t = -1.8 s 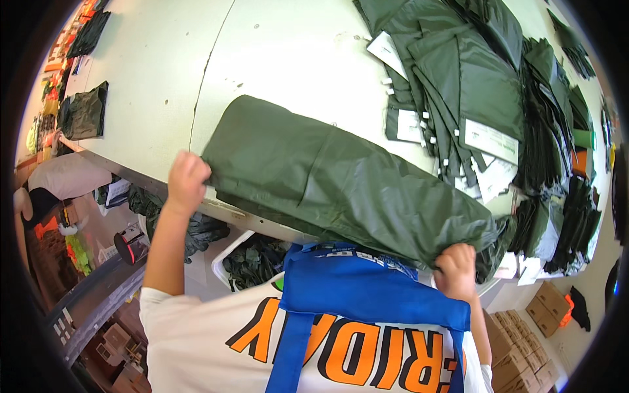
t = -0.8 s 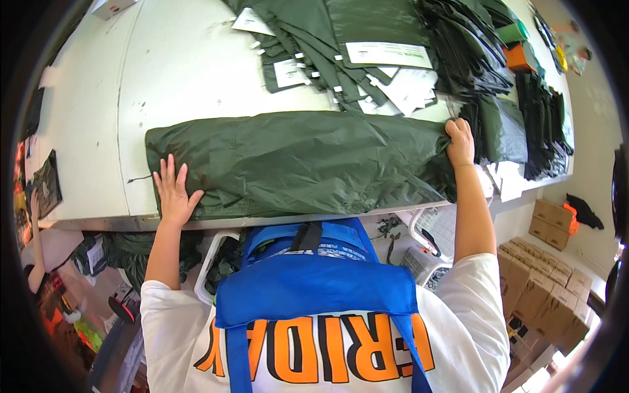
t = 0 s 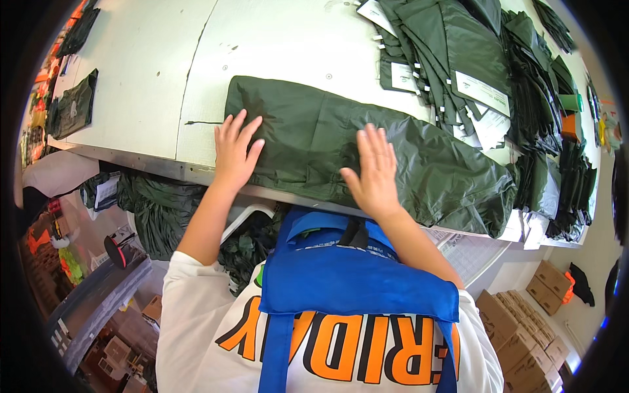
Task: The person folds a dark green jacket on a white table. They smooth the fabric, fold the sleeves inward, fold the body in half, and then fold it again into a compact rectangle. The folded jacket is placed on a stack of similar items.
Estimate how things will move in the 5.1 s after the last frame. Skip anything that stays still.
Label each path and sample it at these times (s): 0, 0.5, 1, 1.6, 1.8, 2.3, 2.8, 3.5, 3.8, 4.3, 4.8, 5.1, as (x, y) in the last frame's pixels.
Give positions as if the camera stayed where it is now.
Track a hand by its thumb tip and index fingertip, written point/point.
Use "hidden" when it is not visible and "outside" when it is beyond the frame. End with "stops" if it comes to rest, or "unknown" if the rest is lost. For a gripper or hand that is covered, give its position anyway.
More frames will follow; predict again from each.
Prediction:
dark green jacket: (364, 152) (347, 152) (353, 156) (360, 157) (426, 169) (431, 177) (440, 173) (444, 178) (443, 180) (440, 179) stops
folded dark green rain trousers: (545, 185) (545, 185) (545, 185) (545, 185) (545, 185) (545, 185) (545, 185) (537, 193) (538, 181) (533, 199) (535, 197) (541, 197)
left hand: (262, 139)/(259, 120) (309, 126)/(305, 127) (211, 101)/(207, 97) (232, 150)/(227, 118) (383, 185)/(381, 131) (385, 181)/(380, 139) (374, 174)/(387, 142) stops
right hand: (345, 170)/(365, 134) (332, 170)/(349, 137) (332, 169)/(348, 136) (320, 140)/(341, 121) (383, 117)/(346, 120) (430, 167)/(454, 155) (531, 187)/(534, 198) (533, 207)/(523, 207) (531, 186)/(525, 191) (529, 217)/(522, 214) (537, 217)/(532, 217) (547, 218)/(542, 216)

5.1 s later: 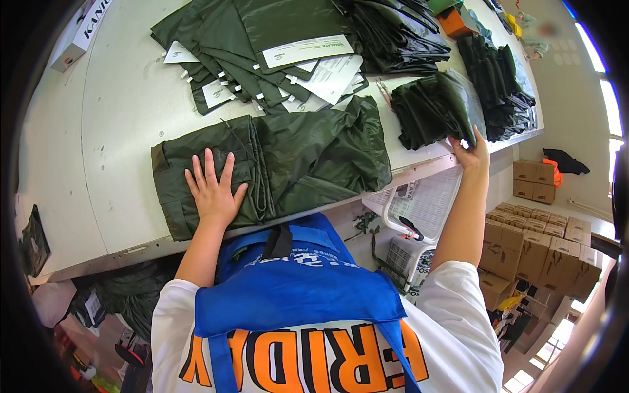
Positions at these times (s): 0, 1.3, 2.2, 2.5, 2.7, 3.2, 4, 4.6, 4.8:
dark green jacket: (277, 165) (307, 177) (306, 159) (318, 155) (325, 110) (302, 154) (311, 162) (318, 158) (315, 155)
folded dark green rain trousers: (454, 108) (199, 195) (211, 177) (215, 174) (230, 160) hidden hidden hidden hidden
left hand: (242, 184)/(231, 154) (166, 208)/(156, 182) (250, 196)/(254, 165) (262, 193)/(283, 168) (307, 158)/(309, 130) (281, 154)/(292, 142) (286, 213)/(293, 207) (297, 197)/(305, 187) (299, 197)/(305, 191)
right hand: (471, 125)/(465, 126) (256, 154)/(242, 129) (359, 136)/(383, 120) (385, 140)/(382, 130) (371, 68)/(359, 41) (348, 215)/(308, 191) (362, 194)/(359, 175) (380, 96)/(380, 95) (381, 104)/(378, 96)

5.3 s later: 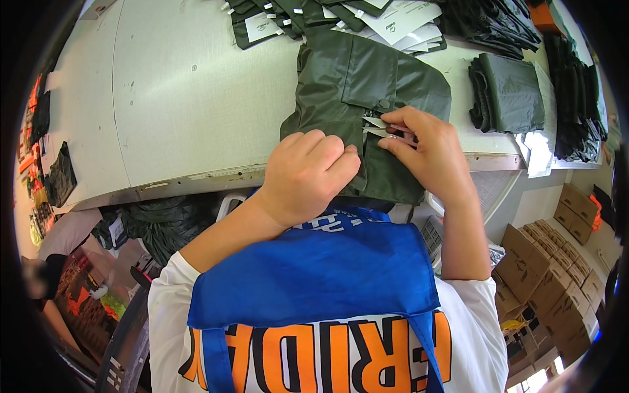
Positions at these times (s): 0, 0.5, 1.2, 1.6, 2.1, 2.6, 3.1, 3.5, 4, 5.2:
thread snips: (389, 131) (384, 124) (381, 136) (387, 130) (392, 132) (376, 107) (396, 113) (361, 148) (412, 115) (394, 124)
left hand: (342, 160)/(351, 155) (344, 161)/(351, 158) (334, 138)/(329, 137) (335, 138)/(328, 137) (334, 123)/(325, 123) (325, 98)/(320, 96) (325, 97)/(322, 95) (330, 98)/(324, 96) stops
right hand: (386, 141)/(393, 123) (381, 133)/(385, 116) (372, 147)/(380, 130) (375, 139)/(381, 127) (379, 139)/(388, 124) (394, 114)/(386, 101) (375, 125)/(380, 97) (374, 130)/(370, 121) (403, 121)/(417, 111) (392, 134)/(410, 115)

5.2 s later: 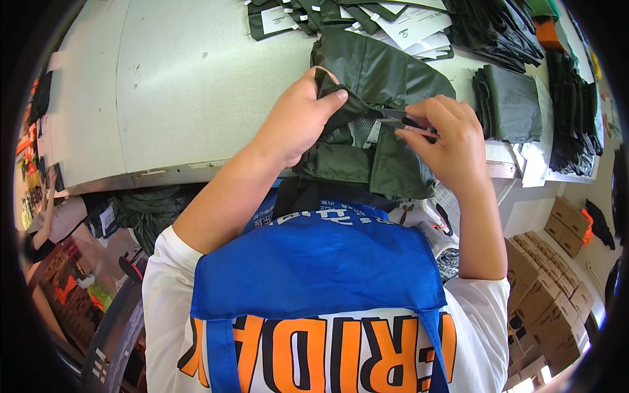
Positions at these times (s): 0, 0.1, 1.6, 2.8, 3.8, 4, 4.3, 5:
dark green jacket: (371, 110) (371, 110) (372, 128) (372, 124) (373, 116) (370, 120) (381, 113) (376, 127)
thread snips: (407, 123) (410, 127) (413, 115) (416, 120) (456, 118) stops
left hand: (343, 97)/(338, 87) (340, 96)/(337, 82) (411, 103)/(393, 95) (408, 104)/(394, 99) (335, 102)/(335, 109) (340, 97)/(336, 101) (344, 172)/(349, 151) (337, 208)/(357, 176)
right hand: (403, 132)/(421, 116) (392, 143)/(419, 121) (412, 127)/(428, 123) (420, 128)/(432, 117) (364, 171)/(365, 155) (373, 171)/(377, 160) (361, 208)/(363, 191) (421, 155)/(430, 129)

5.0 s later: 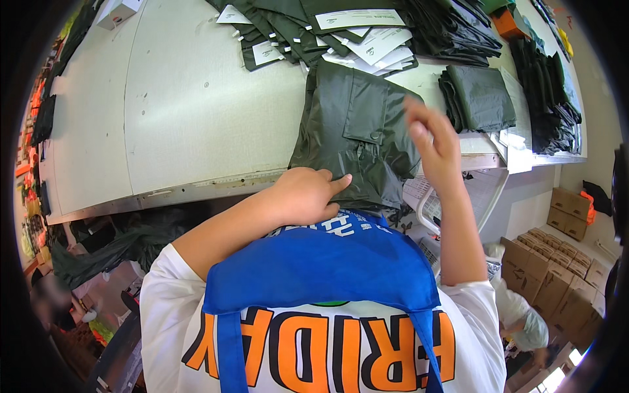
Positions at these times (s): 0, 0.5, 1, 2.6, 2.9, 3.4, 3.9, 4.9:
dark green jacket: (356, 133) (357, 131) (350, 132) (352, 124) (359, 120) (361, 121) (277, 173) (300, 143)
green storage pouch with white label: (261, 47) (261, 47) (261, 47) (261, 47) (264, 50) (255, 98) (228, 97) (224, 104)
left hand: (330, 207)/(345, 178) (336, 210)/(344, 180) (337, 201)/(341, 177) (338, 159)/(340, 147) (252, 56)/(242, 52) (245, 147)/(237, 143) (253, 162)/(247, 130) (234, 125)/(233, 121)
right hand: (394, 145)/(398, 123) (348, 163)/(347, 160) (375, 145)/(396, 126) (346, 166)/(378, 111) (362, 152)/(388, 108) (365, 152)/(386, 103) (325, 189)/(288, 128) (349, 152)/(320, 110)

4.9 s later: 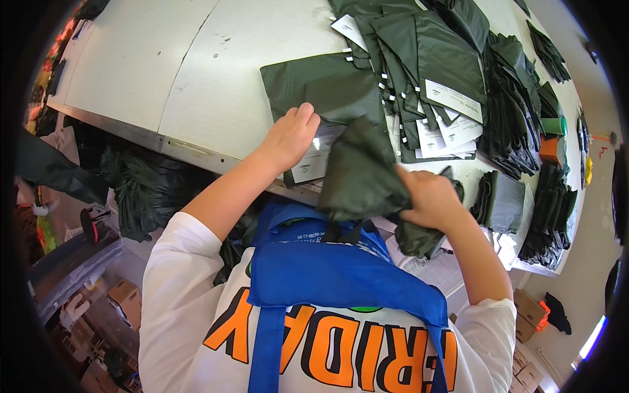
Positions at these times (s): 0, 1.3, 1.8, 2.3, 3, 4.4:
dark green jacket: (369, 182) (393, 152) (343, 180) (349, 189) (324, 187) (327, 145)
green storage pouch with white label: (322, 108) (397, 82) (355, 112) (355, 119) (333, 116) (367, 183)
left hand: (316, 131)/(315, 126) (329, 178)/(338, 140) (325, 166)/(320, 141) (318, 190)/(322, 153) (315, 184)/(309, 147) (328, 125)/(310, 119)
right hand: (405, 210)/(401, 165) (411, 125)/(404, 116) (360, 154)/(361, 141) (352, 155)/(360, 136) (311, 132)/(316, 112) (363, 114)/(369, 103)

